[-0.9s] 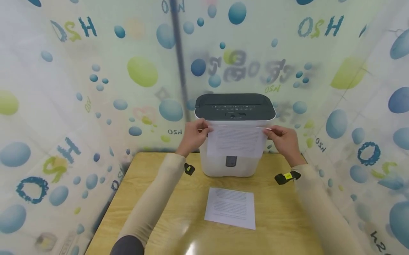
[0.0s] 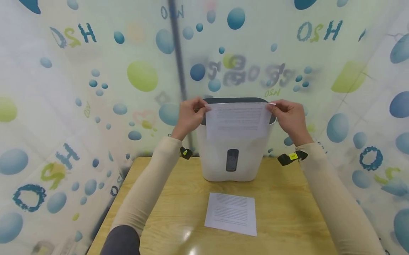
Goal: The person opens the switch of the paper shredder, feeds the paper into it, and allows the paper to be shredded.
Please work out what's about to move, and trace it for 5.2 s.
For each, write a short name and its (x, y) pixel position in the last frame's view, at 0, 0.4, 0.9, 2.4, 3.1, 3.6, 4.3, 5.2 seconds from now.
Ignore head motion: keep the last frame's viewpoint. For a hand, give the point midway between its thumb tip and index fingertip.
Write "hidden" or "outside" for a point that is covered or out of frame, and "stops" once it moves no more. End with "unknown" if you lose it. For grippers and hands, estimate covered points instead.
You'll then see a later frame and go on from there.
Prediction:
printed white paper sheet: (237, 121) (239, 107) (237, 92) (236, 93) (236, 97) (236, 100) (236, 102) hidden
left hand: (204, 108) (203, 94) (201, 80) (207, 82) (206, 89) (206, 93) (210, 96) (213, 84)
right hand: (263, 105) (265, 90) (264, 75) (260, 81) (258, 85) (258, 89) (256, 95) (252, 92)

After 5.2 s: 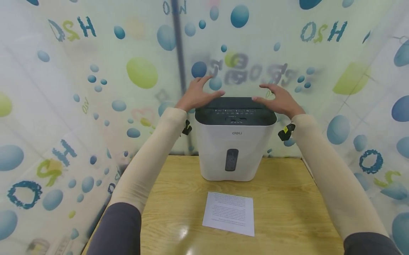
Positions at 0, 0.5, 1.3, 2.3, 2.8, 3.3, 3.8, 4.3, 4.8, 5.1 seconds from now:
right hand: (254, 91) (259, 99) (268, 125) (260, 162) (250, 186) (238, 207) (236, 210) (236, 211) (237, 207) (240, 206)

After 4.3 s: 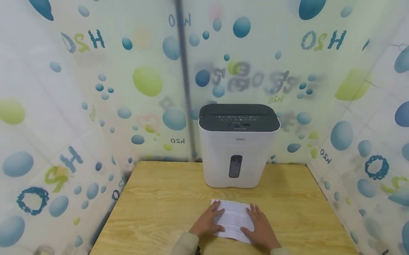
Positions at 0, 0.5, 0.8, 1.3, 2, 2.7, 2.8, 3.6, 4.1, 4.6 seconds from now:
printed white paper sheet: (233, 220) (234, 220) (234, 220) (235, 221) (236, 222) (236, 215) (236, 213) (235, 188) (236, 171) (238, 156)
left hand: (221, 220) (221, 220) (220, 218) (217, 211) (213, 203) (212, 198) (212, 196) (209, 172) (209, 157) (210, 142)
right hand: (240, 219) (242, 215) (245, 213) (246, 209) (252, 207) (255, 200) (255, 199) (256, 176) (258, 160) (261, 143)

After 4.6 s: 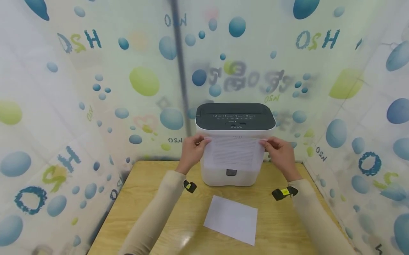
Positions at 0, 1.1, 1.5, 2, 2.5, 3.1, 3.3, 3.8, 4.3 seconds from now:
printed white paper sheet: (234, 154) (236, 119) (238, 103) (238, 95) (238, 93) (237, 95) (236, 97) (236, 99) (236, 102)
left hand: (207, 140) (206, 102) (206, 88) (210, 80) (212, 79) (213, 82) (212, 83) (211, 88) (211, 92)
right hand: (257, 142) (264, 102) (266, 88) (264, 80) (261, 78) (259, 82) (258, 84) (257, 88) (256, 92)

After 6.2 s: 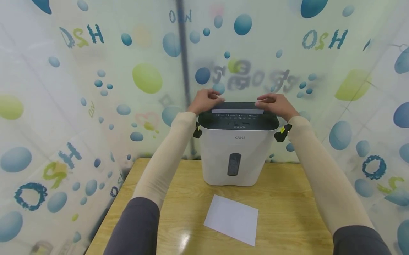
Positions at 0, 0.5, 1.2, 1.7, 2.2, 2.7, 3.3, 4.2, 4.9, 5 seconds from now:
left hand: (219, 96) (213, 95) (202, 106) (192, 122) (185, 145) (193, 167) (208, 189) (222, 210) stops
right hand: (253, 101) (256, 104) (266, 112) (272, 130) (276, 149) (266, 168) (252, 191) (239, 215) stops

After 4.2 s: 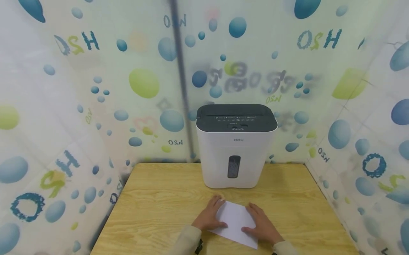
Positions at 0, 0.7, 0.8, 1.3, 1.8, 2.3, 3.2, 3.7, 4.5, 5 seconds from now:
blank white paper sheet: (234, 223) (234, 222) (234, 221) (236, 221) (237, 222) (237, 222) (238, 214) (237, 204) (237, 188) (235, 177)
left hand: (223, 213) (223, 216) (224, 216) (223, 212) (217, 209) (214, 208) (213, 201) (211, 195) (208, 180) (206, 168)
right hand: (241, 218) (241, 218) (241, 218) (246, 214) (251, 212) (253, 209) (255, 202) (255, 196) (255, 179) (255, 170)

